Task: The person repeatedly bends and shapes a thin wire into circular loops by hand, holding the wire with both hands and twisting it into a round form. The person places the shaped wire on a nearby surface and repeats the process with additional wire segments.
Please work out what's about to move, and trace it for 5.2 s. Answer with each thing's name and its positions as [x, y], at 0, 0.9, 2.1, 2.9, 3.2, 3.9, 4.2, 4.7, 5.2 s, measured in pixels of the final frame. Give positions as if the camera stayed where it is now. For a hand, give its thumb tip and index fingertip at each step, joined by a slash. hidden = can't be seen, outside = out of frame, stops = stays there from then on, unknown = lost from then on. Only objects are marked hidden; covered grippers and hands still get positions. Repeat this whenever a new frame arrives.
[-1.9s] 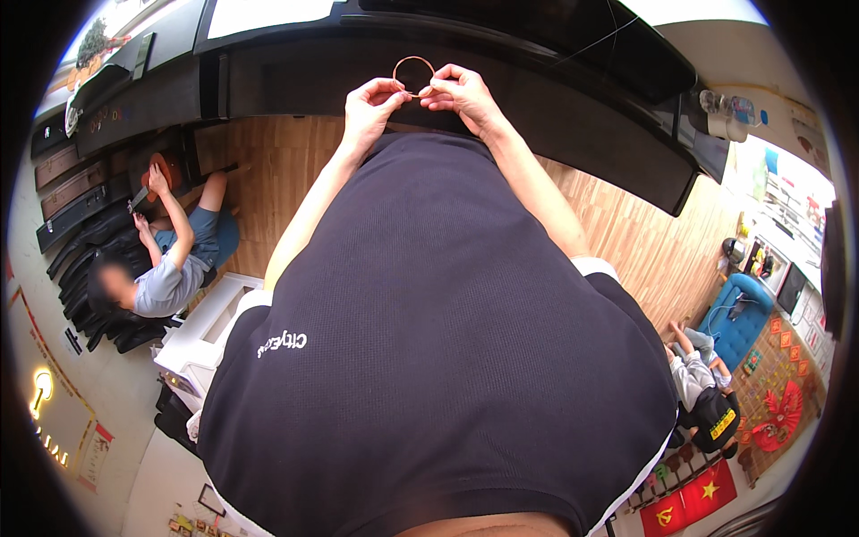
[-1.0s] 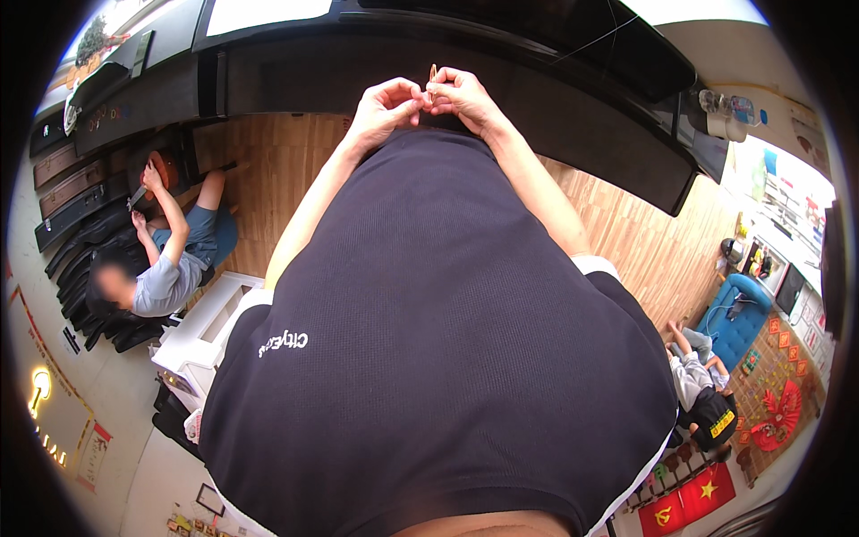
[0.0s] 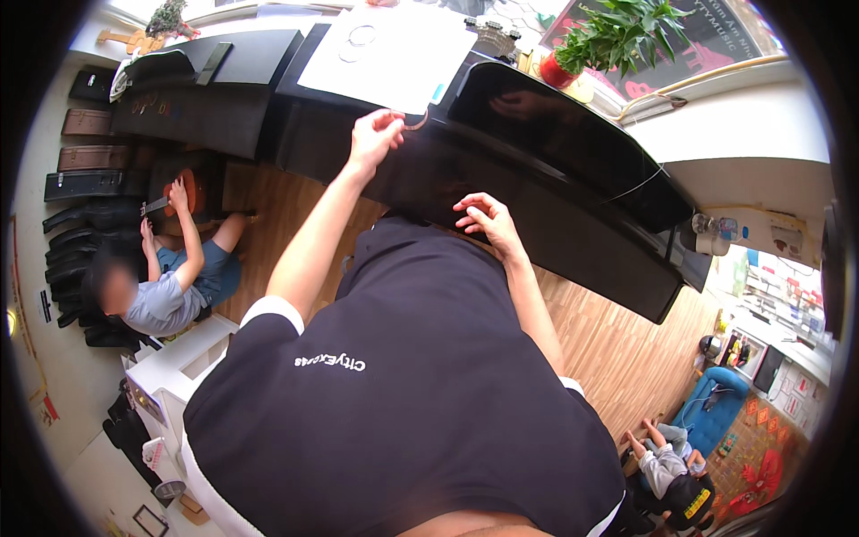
copper wire coil: [411, 115] [359, 61] stops
thin silver wire: [636, 187] [636, 187] [636, 187] [634, 197] [640, 179] [633, 177] [616, 180] [599, 167] [613, 166]
thin silver wire: [636, 187] [636, 187] [636, 187] [639, 194] [646, 196] [639, 193] [625, 187] [622, 168] [625, 226]
left hand: [402, 124]/[405, 119] [411, 155]/[411, 158] [573, 197]/[573, 180] [575, 245]/[573, 243] [564, 219]/[561, 221] [561, 211]/[563, 204] [552, 210]/[554, 190] [543, 203]/[540, 175] [566, 167]/[571, 162]
right hand: [468, 208]/[463, 203] [441, 236]/[433, 235] [607, 198]/[617, 186] [612, 212]/[610, 208] [624, 221]/[621, 217] [617, 224]/[610, 221] [597, 228]/[590, 225] [575, 261]/[571, 256] [595, 267]/[590, 264]

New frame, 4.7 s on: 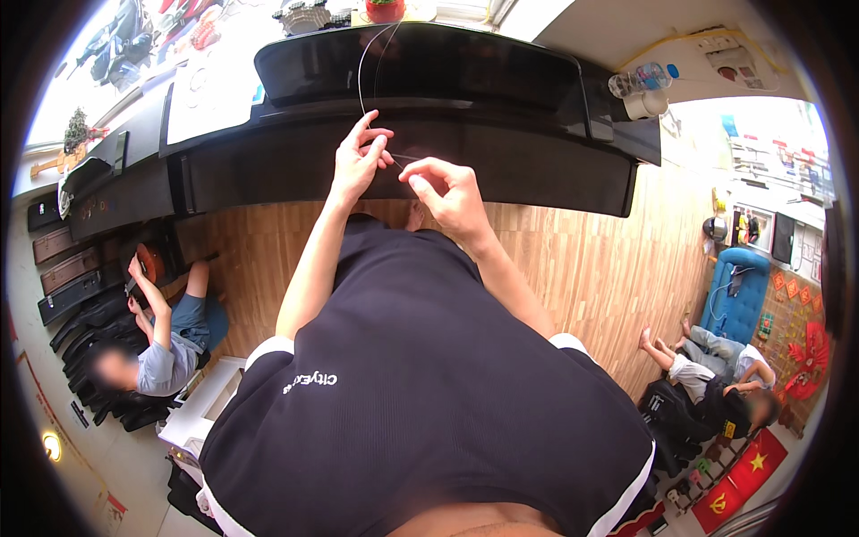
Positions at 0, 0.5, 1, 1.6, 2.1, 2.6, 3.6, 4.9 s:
thin silver wire: [361, 74] [372, 64] [287, 63] [191, 118] [178, 143] [165, 161] [220, 197] [243, 180]
thin silver wire: [365, 60] [392, 116] [460, 71] [469, 68] [516, 69] stops
left hand: [385, 137]/[377, 112] [386, 91]/[394, 84] [330, 101]/[341, 97] [260, 124]/[278, 118] [288, 167]/[308, 134] [277, 152]/[292, 125] [220, 232]/[221, 234] [245, 201]/[259, 205]
right hand: [413, 179]/[406, 177] [440, 175]/[433, 175] [484, 137]/[479, 136] [470, 133]/[467, 127] [499, 141]/[513, 122] [307, 173]/[299, 185] [264, 198]/[293, 207] [245, 175]/[270, 199]

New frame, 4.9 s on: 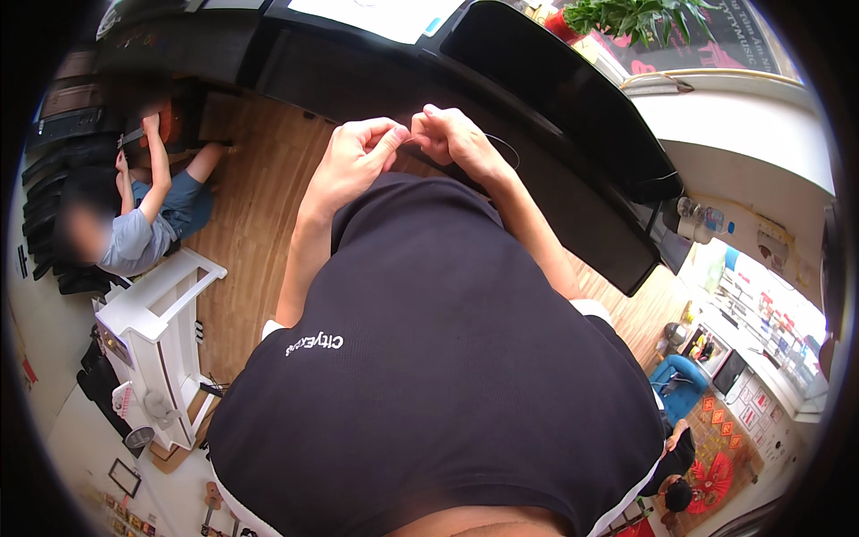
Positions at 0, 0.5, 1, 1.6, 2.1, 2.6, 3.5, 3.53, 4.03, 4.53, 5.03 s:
thin silver wire: [494, 140] [486, 129] [480, 120] [501, 116] [477, 135] [475, 139] [471, 145] [485, 143] [500, 130] [472, 136] [489, 122]
left hand: [404, 131]/[409, 143] [464, 162]/[466, 138] [448, 120]/[442, 127] [467, 125]/[465, 135] [474, 126]/[478, 125] [475, 141]/[469, 141] [455, 148]/[449, 142] [457, 153]/[452, 147] [456, 143]/[456, 137] [464, 121]/[461, 122] [467, 151]/[462, 156]
right hand: [423, 107]/[433, 147] [434, 148]/[434, 162] [440, 152]/[451, 161] [463, 152]/[466, 163] [483, 134]/[487, 164] [488, 142]/[499, 172] [515, 131]/[507, 152] [511, 130]/[503, 150] [476, 145]/[472, 150] [470, 157]/[470, 172] [489, 138]/[479, 128]

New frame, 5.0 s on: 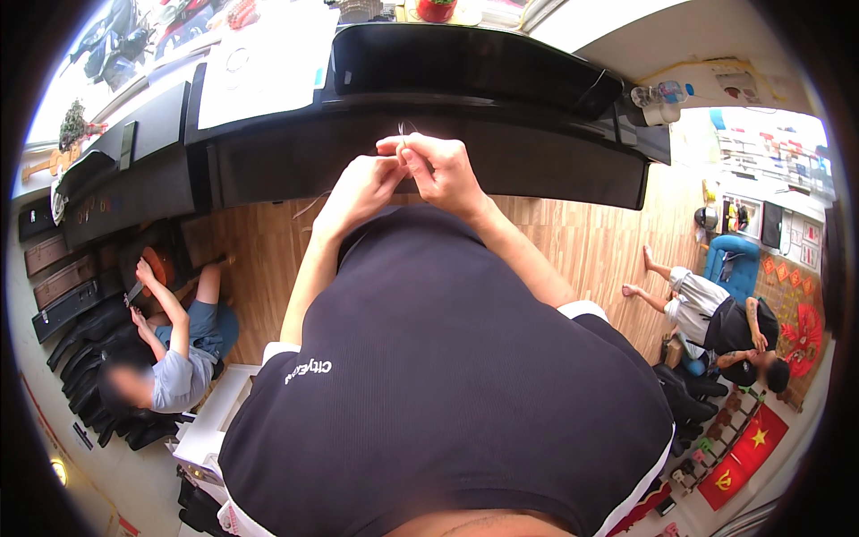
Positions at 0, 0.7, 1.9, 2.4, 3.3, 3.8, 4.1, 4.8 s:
thin silver wire: [401, 136] [411, 132] [404, 114] [386, 121] [392, 103] [420, 107] [437, 95] [401, 112]
left hand: [400, 170]/[401, 176] [390, 168]/[389, 165] [377, 110]/[382, 107] [379, 116]/[389, 115] [388, 119]/[394, 113] [420, 136]/[412, 118] [425, 144]/[421, 141] [425, 136]/[415, 134]
right hand: [404, 151]/[392, 148] [402, 159]/[407, 163] [432, 122]/[426, 146] [395, 119]/[392, 143] [414, 108]/[416, 123] [443, 89]/[442, 109] [455, 78]/[452, 97] [418, 107]/[415, 127]

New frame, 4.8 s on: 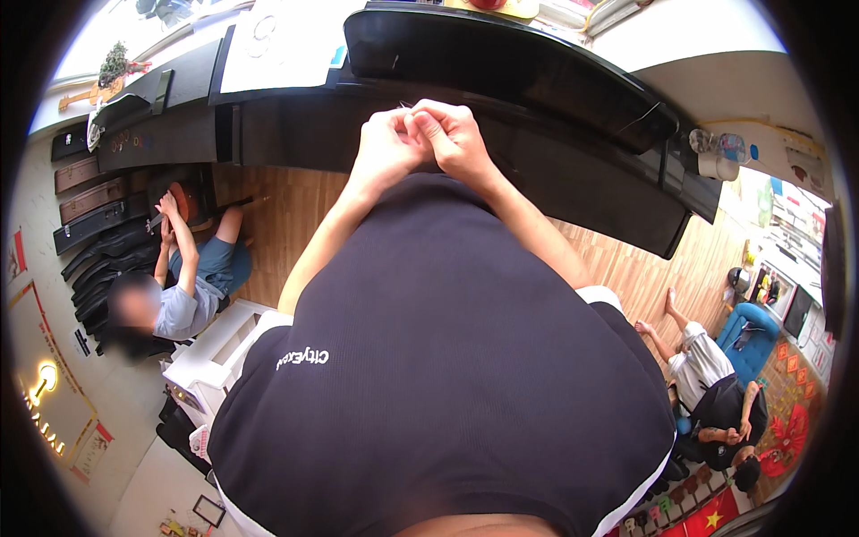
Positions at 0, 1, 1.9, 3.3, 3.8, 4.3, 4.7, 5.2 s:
thin silver wire: [405, 110] [422, 105] [419, 104] [421, 104] [421, 101] [426, 103] [440, 96] [443, 91]
left hand: [432, 137]/[423, 134] [419, 121]/[411, 112] [412, 122]/[416, 115] [411, 119]/[422, 110] [412, 121]/[420, 117] [421, 132]/[413, 102] [426, 142]/[432, 134] [416, 127]/[420, 122]
right hand: [418, 111]/[413, 130] [451, 85]/[440, 109] [454, 82]/[443, 105] [453, 81]/[447, 102] [455, 81]/[449, 103] [455, 80]/[442, 98] [464, 78]/[452, 80] [465, 82]/[459, 85]

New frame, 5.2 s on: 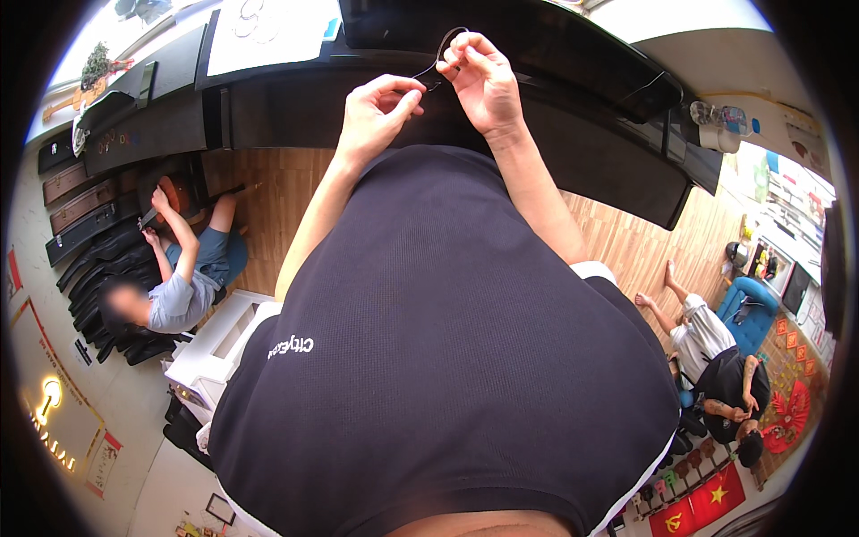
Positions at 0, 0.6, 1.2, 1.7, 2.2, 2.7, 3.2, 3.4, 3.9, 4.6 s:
thin silver wire: [446, 56] [414, 54] [413, 59] [428, 48] [417, 55] [410, 62] [413, 65] [410, 64] [421, 58] [428, 57]
left hand: [418, 93]/[422, 89] [404, 78]/[413, 72] [408, 86]/[412, 78] [399, 82]/[403, 76] [392, 76]/[397, 72] [400, 79]/[406, 69] [397, 85]/[411, 68] [406, 83]/[412, 71] [405, 83]/[405, 65] [391, 77]/[393, 66]
right hand: [468, 46]/[463, 49] [441, 65]/[441, 74] [435, 68]/[430, 72] [457, 48]/[448, 50] [450, 52]/[437, 48] [432, 63]/[420, 61] [437, 64]/[426, 63] [439, 63]/[428, 61] [448, 56]/[437, 54] [455, 52]/[444, 50]

